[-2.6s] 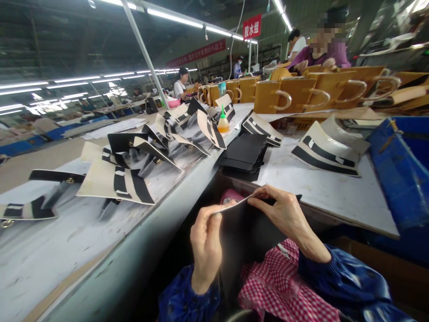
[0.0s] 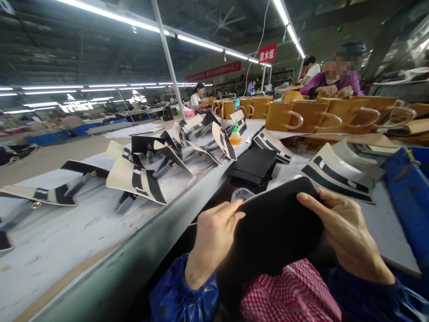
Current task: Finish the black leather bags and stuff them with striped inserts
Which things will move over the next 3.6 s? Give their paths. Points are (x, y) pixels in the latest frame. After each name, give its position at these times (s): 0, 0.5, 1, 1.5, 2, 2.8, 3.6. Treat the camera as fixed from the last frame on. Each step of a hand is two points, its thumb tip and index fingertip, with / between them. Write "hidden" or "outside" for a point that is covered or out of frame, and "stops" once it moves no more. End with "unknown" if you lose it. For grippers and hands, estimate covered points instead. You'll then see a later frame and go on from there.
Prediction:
black leather bag panel with cream backing: (268, 231) (273, 228) (274, 229) (275, 238) (273, 240) (275, 231) (285, 232)
left hand: (240, 211)/(246, 201) (254, 212)/(259, 203) (250, 210)/(254, 209) (246, 221)/(251, 224) (246, 219)/(251, 223) (267, 209)/(269, 211) (274, 204)/(264, 221)
right hand: (293, 200)/(297, 199) (292, 198)/(293, 200) (294, 195)/(299, 199) (301, 193)/(308, 205) (303, 193)/(307, 202) (296, 195)/(299, 205) (297, 189)/(301, 218)

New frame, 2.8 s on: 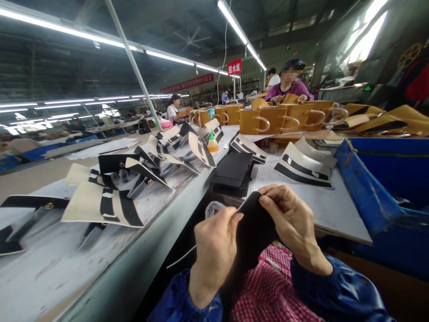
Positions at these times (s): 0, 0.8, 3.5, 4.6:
black lining sheet: (233, 167) (233, 167) (233, 167) (223, 214)
left hand: (237, 214)/(241, 215) (242, 209)/(237, 226) (175, 210)/(171, 207) (205, 220)/(205, 206)
right hand: (261, 197)/(265, 205) (258, 191)/(268, 217) (416, 149)/(423, 146) (213, 239)/(208, 242)

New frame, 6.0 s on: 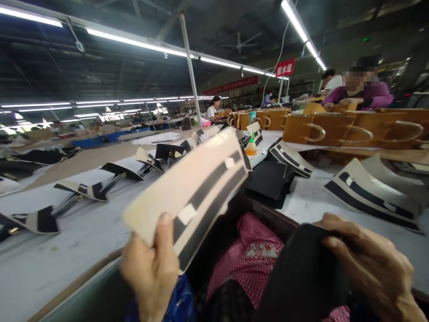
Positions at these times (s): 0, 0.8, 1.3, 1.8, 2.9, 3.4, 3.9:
black lining sheet: (305, 277) (284, 259) (279, 260) (273, 264) (269, 255) (264, 243) (278, 248)
cream and black striped bag panel with handle: (191, 197) (247, 260) (249, 261) (246, 269) (254, 224) (253, 223) (251, 235)
left hand: (167, 222)/(161, 213) (252, 226)/(256, 207) (255, 231)/(255, 206) (248, 225)/(259, 211) (239, 226)/(247, 228) (236, 227)/(244, 225) (245, 240)/(260, 227)
right hand: (319, 235)/(311, 232) (275, 224)/(264, 216) (274, 223)/(261, 217) (273, 225)/(262, 217) (274, 221)/(276, 221) (276, 216)/(279, 215) (277, 218)/(269, 219)

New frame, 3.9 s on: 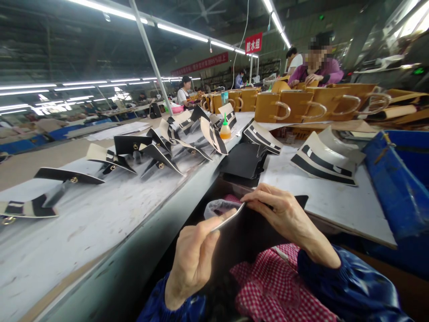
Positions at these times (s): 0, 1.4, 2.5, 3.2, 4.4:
black lining sheet: (245, 234) (245, 222) (253, 212) (261, 207) (266, 210)
cream and black striped bag panel with handle: (229, 218) (251, 184) (254, 183) (257, 181) (266, 187)
left hand: (215, 230)/(230, 214) (210, 219)/(217, 221) (209, 218)/(217, 216) (226, 205)/(234, 207) (246, 204)/(252, 205)
right hand: (249, 199)/(241, 201) (287, 182)/(289, 185) (284, 186)/(289, 179) (285, 185)/(289, 175) (289, 180)/(295, 186)

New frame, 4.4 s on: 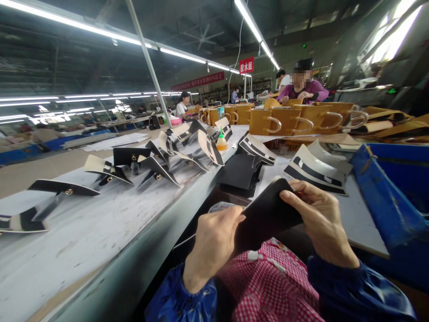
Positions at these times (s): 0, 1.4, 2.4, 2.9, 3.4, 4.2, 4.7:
black lining sheet: (258, 219) (258, 232) (261, 231) (265, 231) (247, 224) (224, 214) hidden
cream and black striped bag panel with handle: (258, 197) (252, 203) (254, 200) (257, 206) (223, 250) (228, 218) (218, 200)
left hand: (240, 214)/(246, 215) (238, 220)/(241, 232) (250, 209)/(252, 217) (253, 208)/(251, 218) (206, 190)/(237, 194) (211, 201)/(208, 192) (205, 224)/(204, 202)
right hand: (278, 191)/(284, 196) (269, 199)/(277, 209) (264, 202)/(277, 201) (272, 195)/(265, 214) (240, 206)/(240, 212) (226, 207)/(228, 202) (240, 171)/(242, 177)

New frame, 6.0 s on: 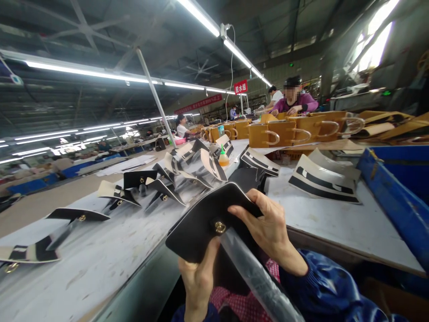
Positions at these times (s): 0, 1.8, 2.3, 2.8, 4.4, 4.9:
cream and black striped bag panel with handle: (216, 228) (232, 264) (346, 180) hidden hidden hidden
right hand: (228, 206)/(241, 208) (264, 261)/(262, 248) (420, 183)/(404, 185) (295, 179)/(296, 178) unknown

